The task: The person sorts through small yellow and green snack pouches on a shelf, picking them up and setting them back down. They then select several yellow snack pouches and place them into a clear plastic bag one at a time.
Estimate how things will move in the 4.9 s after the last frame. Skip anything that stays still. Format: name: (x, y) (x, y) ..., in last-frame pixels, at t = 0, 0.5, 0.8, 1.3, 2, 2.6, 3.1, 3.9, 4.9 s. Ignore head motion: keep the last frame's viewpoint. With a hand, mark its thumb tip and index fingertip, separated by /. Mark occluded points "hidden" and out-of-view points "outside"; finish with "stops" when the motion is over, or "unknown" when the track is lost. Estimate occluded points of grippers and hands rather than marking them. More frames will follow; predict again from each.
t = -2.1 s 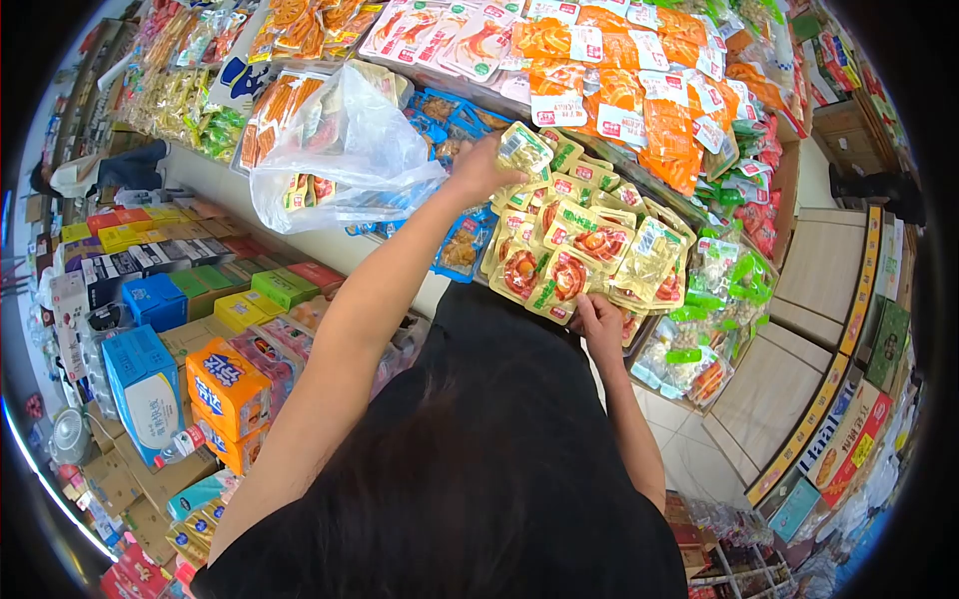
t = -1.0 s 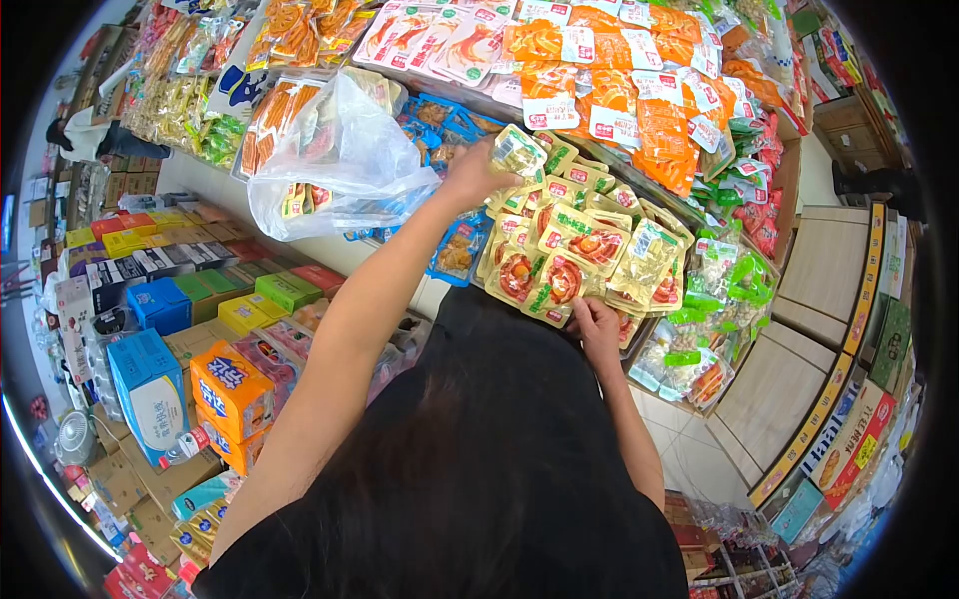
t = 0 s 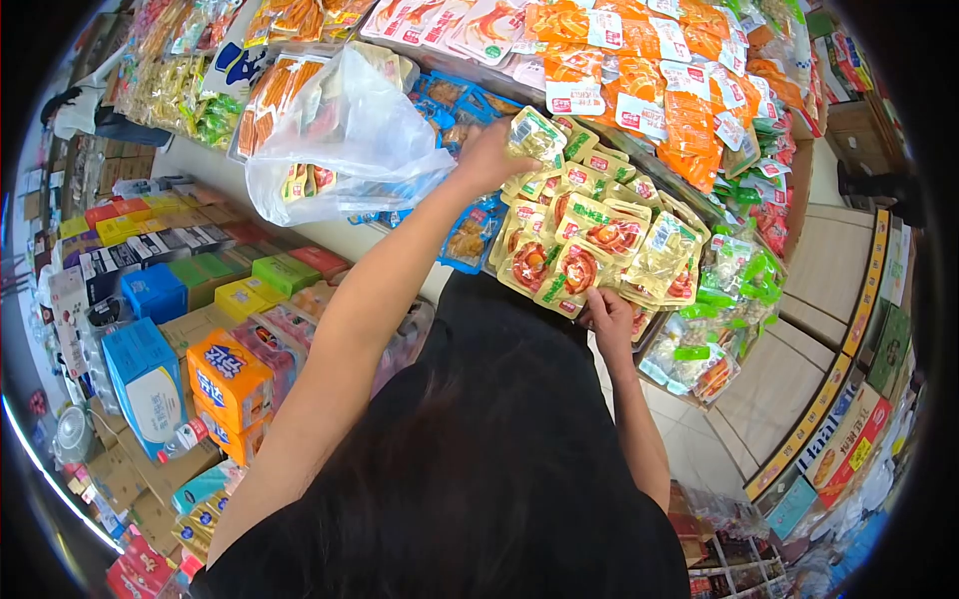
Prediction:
gold snack pouch with barcode: (535, 139) (535, 140) (536, 140) (536, 138) (533, 139) (516, 151) stops
yellow and green snack pouch: (572, 279) (575, 275) (574, 275) (581, 274) (645, 243) stops
left hand: (536, 168)/(517, 126) (536, 168)/(516, 125) (538, 168)/(517, 126) (538, 168)/(514, 130) (536, 168)/(513, 115) (523, 232)/(531, 200) (512, 279)/(512, 269) (518, 293)/(515, 276) (522, 303)/(517, 277)
right hand: (590, 290)/(584, 304) (589, 289)/(584, 304) (590, 289)/(583, 302) (592, 299)/(587, 304) (664, 276)/(670, 269) (608, 338)/(615, 335) (603, 326)/(611, 327) stops

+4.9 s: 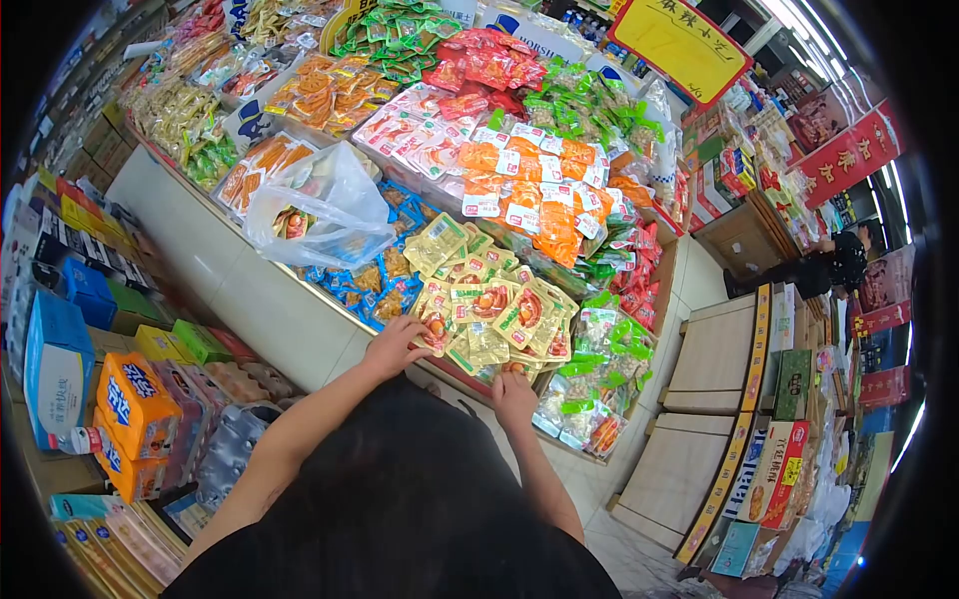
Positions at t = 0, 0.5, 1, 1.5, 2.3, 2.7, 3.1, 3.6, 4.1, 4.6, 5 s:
left hand: (429, 354)/(426, 333) (431, 352)/(428, 333) (432, 350)/(430, 334) (436, 349)/(431, 333) (436, 349)/(430, 332) (437, 347)/(432, 332) (435, 347)/(431, 331) (431, 350)/(432, 333) (432, 347)/(433, 331) (428, 347)/(431, 331) (383, 313)/(387, 300)

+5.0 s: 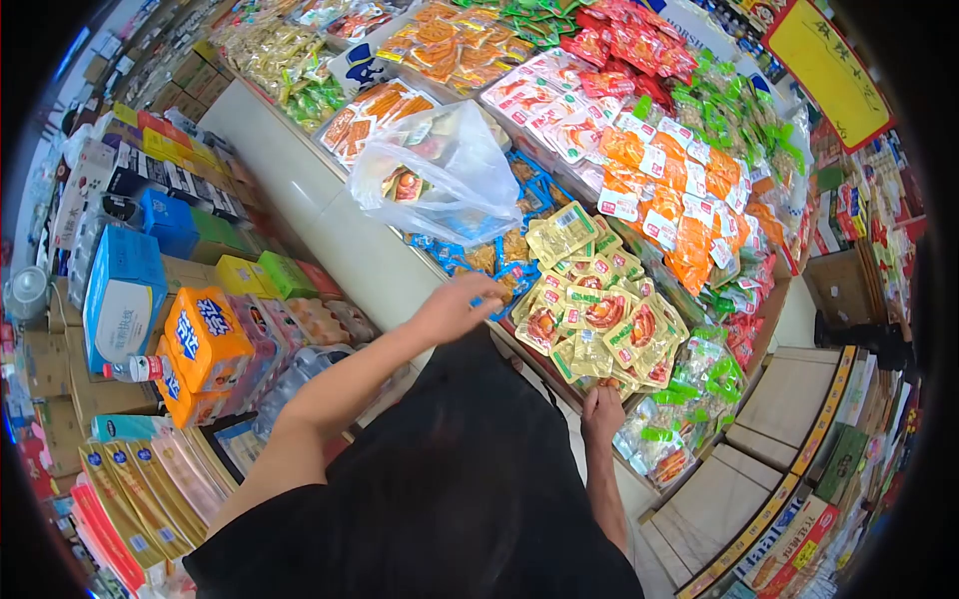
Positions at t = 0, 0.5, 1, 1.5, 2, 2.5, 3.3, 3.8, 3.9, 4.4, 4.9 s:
clear plastic bag: (437, 172) (436, 166) (421, 139) (417, 148) (412, 142) (420, 149) stops
yellow and green snack pouch: hidden hidden hidden hidden hidden (405, 146) (513, 230) (635, 332) (632, 337) (639, 346) (647, 350)
yellow and green snack pouch: hidden hidden hidden hidden hidden (380, 85) (523, 139) (645, 305) (642, 311) (638, 322) (636, 305)
yellow and green snack pouch: hidden hidden hidden hidden hidden (391, 169) (458, 244) (574, 332) (575, 328) stops
left hand: (496, 307)/(502, 293) (436, 159)/(443, 156) (443, 98)/(449, 94) (418, 112)/(429, 118) (410, 109)/(421, 115) (422, 97)/(432, 102) (446, 165)/(481, 184) (596, 311)/(599, 300) (591, 314)/(596, 296) (582, 332)/(587, 296) (581, 336)/(587, 299)
right hand: (594, 390)/(595, 394) (573, 361)/(568, 357) (389, 167)/(384, 155) (460, 158)/(471, 161) (426, 153)/(431, 155) (406, 138)/(417, 135) (534, 225)/(537, 214) (647, 341)/(643, 334) (647, 345)/(642, 339) (654, 352)/(649, 349) (666, 357)/(659, 353)

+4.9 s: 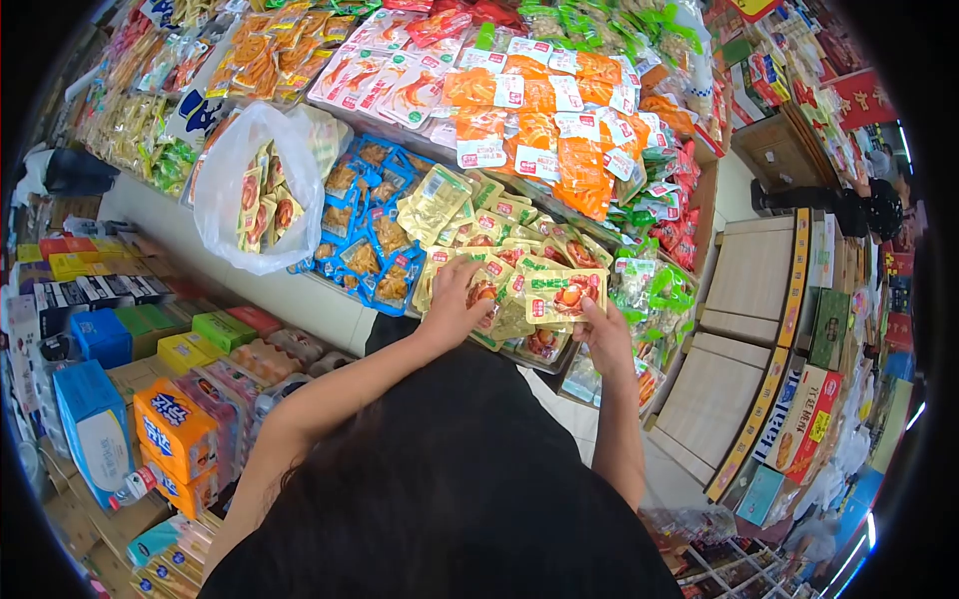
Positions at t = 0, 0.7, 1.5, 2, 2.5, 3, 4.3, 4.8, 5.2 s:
gold snack pouch with barcode: (435, 204) (435, 204) (458, 198) (461, 198) (473, 199) (474, 206) (460, 214) stops
yellow and green snack pouch: (565, 295) (561, 253) (532, 241) stops
yellow and green snack pouch: (528, 259) (510, 236) (506, 219) stops
left hand: (486, 305)/(479, 264) (474, 276)/(463, 240) (455, 228)/(439, 187) (460, 225)/(440, 184) (472, 224)/(452, 182) (470, 227)/(453, 184) (415, 223)/(413, 200) stops
right hand: (587, 298)/(578, 294) (591, 250)/(576, 253) (555, 287)/(546, 279) (571, 282)/(565, 274) (585, 280)/(587, 264) (581, 276)/(575, 262) (567, 275)/(556, 271) stops

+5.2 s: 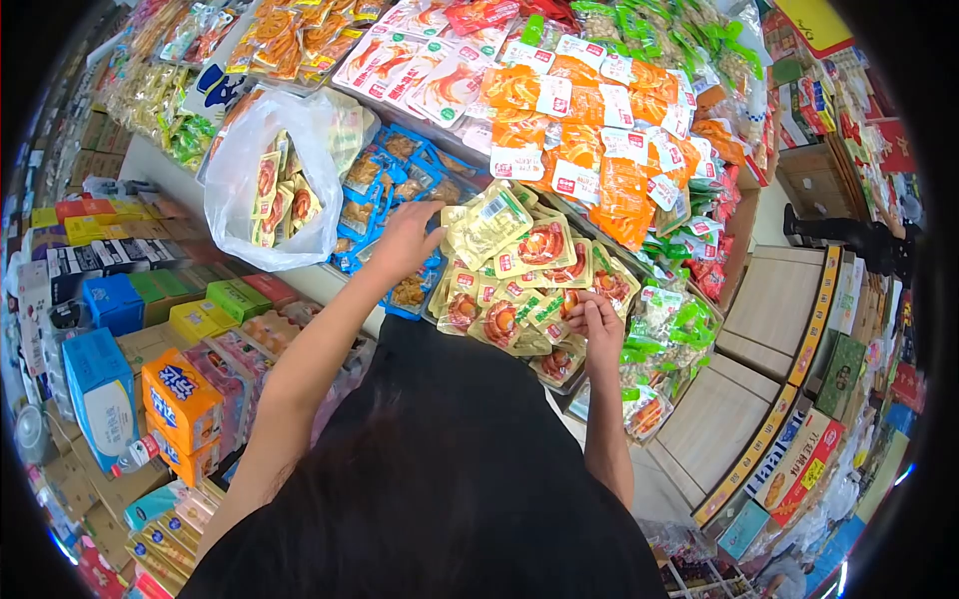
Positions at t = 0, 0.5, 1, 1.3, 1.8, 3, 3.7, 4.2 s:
right hand: (590, 301)/(578, 296) (591, 299)/(580, 293) (578, 292)/(565, 284) (565, 296)/(550, 286) (571, 359)/(549, 347) (513, 310)/(522, 283) (527, 293)/(529, 278) (531, 284)/(531, 276)

